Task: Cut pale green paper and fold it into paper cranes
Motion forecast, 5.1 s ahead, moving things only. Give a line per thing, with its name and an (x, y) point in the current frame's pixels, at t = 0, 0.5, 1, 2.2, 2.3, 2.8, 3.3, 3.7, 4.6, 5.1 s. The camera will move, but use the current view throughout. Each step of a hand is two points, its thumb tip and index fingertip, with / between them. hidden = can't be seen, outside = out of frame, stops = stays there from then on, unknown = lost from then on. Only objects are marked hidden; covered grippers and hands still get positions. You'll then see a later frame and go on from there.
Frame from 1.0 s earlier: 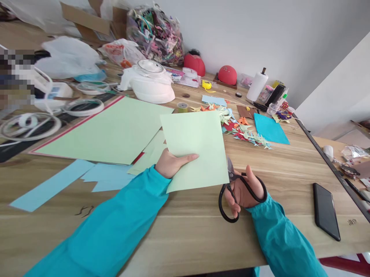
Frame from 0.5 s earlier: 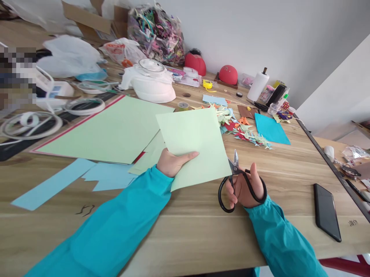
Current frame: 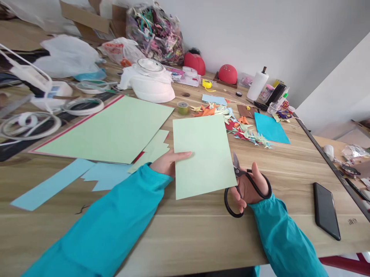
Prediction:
pale green paper sheet: (203, 155) (201, 158) (197, 155) (204, 162) (204, 163) (201, 160) (207, 173) stops
left hand: (196, 151)/(198, 146) (199, 152)/(195, 143) (197, 149)/(190, 136) (201, 152)/(196, 144) (201, 151)/(195, 144) (199, 150)/(194, 144) (199, 151)/(201, 150) (202, 154)/(198, 145) stops
right hand: (249, 160)/(223, 162) (251, 159)/(224, 161) (253, 158)/(226, 158) (251, 159)/(225, 159) (251, 159)/(225, 159) (255, 158)/(228, 157) (251, 160)/(225, 162) (252, 161)/(228, 156) (252, 159)/(227, 158) (255, 157)/(230, 153)

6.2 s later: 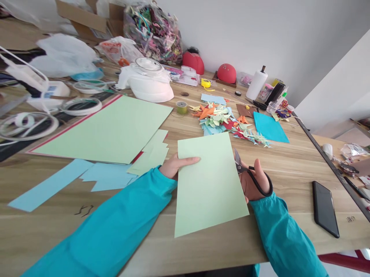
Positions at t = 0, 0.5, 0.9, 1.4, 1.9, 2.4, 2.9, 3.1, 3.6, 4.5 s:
pale green paper sheet: (209, 181) (209, 185) (207, 181) (207, 192) (210, 193) (212, 196) (212, 195) (215, 193) (213, 199) (213, 199)
left hand: (203, 157)/(203, 151) (202, 155)/(200, 147) (201, 154)/(197, 146) (203, 158)/(201, 151) (205, 159)/(204, 152) (203, 158)/(203, 157) (203, 157)/(201, 154) (202, 156)/(201, 154) (204, 160)/(203, 158) (206, 161)/(205, 160)

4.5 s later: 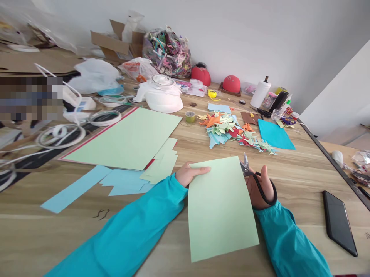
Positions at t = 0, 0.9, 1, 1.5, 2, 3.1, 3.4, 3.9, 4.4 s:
black-handled scissors: (252, 176) (256, 169) (256, 168) (259, 171) (257, 169) (262, 169) stops
pale green paper sheet: (220, 206) (218, 199) (217, 199) (219, 195) (220, 196) (221, 198) (221, 199) (228, 186) (227, 188)
left hand: (213, 168)/(212, 167) (212, 167)/(211, 164) (212, 170)/(211, 164) (212, 173)/(210, 164) (222, 173)/(218, 166) unknown

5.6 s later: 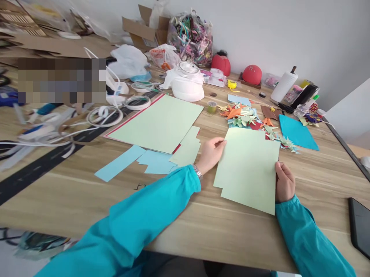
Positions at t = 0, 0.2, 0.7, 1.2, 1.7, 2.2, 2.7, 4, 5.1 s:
pale green paper sheet: (242, 159) (212, 158) (192, 154) stops
pale green paper sheet: (250, 192) (252, 176) (249, 174) (250, 173) (249, 180) (247, 180) (246, 180) (243, 180) (242, 170)
left hand: (226, 141)/(227, 142) (207, 136)/(208, 140) (228, 52)/(231, 56) (243, 177)/(245, 172) (241, 172)/(241, 172) (244, 182)/(241, 178) (244, 180)/(241, 178) (240, 172)/(241, 171) (240, 189)/(250, 178)
right hand: (276, 163)/(275, 168) (277, 163)/(275, 168) (272, 162)/(269, 167) (274, 163)/(269, 168) (267, 166)/(266, 171) (265, 168)/(264, 165) (267, 171)/(261, 166) (257, 190)/(252, 183) (260, 172)/(261, 165)

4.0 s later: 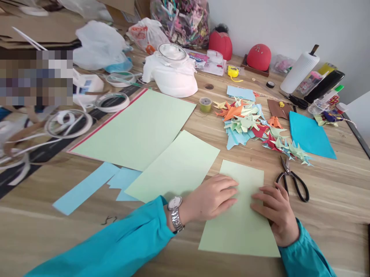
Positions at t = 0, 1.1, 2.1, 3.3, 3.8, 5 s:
pale green paper sheet: (240, 208) (240, 190) stops
left hand: (237, 201)/(239, 195) (236, 219)/(249, 203) (235, 222)/(250, 204) (235, 220)/(249, 203) (237, 219)/(249, 203) (236, 216)/(246, 200)
right hand: (258, 220)/(252, 209) (263, 193)/(264, 183) (265, 198)/(261, 192) (263, 201)/(261, 195) (263, 202)/(262, 196) (266, 196)/(261, 192)

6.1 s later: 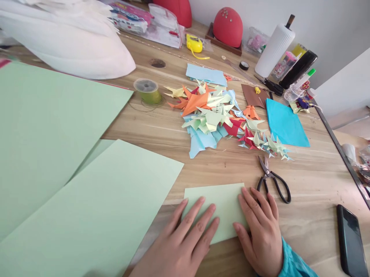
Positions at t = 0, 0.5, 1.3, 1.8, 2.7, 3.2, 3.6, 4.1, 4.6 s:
left hand: (211, 247)/(220, 222) (218, 256)/(220, 223) (228, 233)/(233, 212) (226, 254)/(241, 225) (217, 247)/(234, 223) (218, 249)/(232, 222) (217, 247)/(231, 223) outside/(232, 222) outside/(237, 234)
right hand: (237, 221)/(237, 197) (239, 219)/(237, 198) (241, 206)/(238, 197) (241, 205)/(238, 195) (239, 218)/(238, 198) (240, 219)/(239, 198) (239, 218)/(238, 198) (238, 216)/(238, 198) (239, 208)/(238, 195)

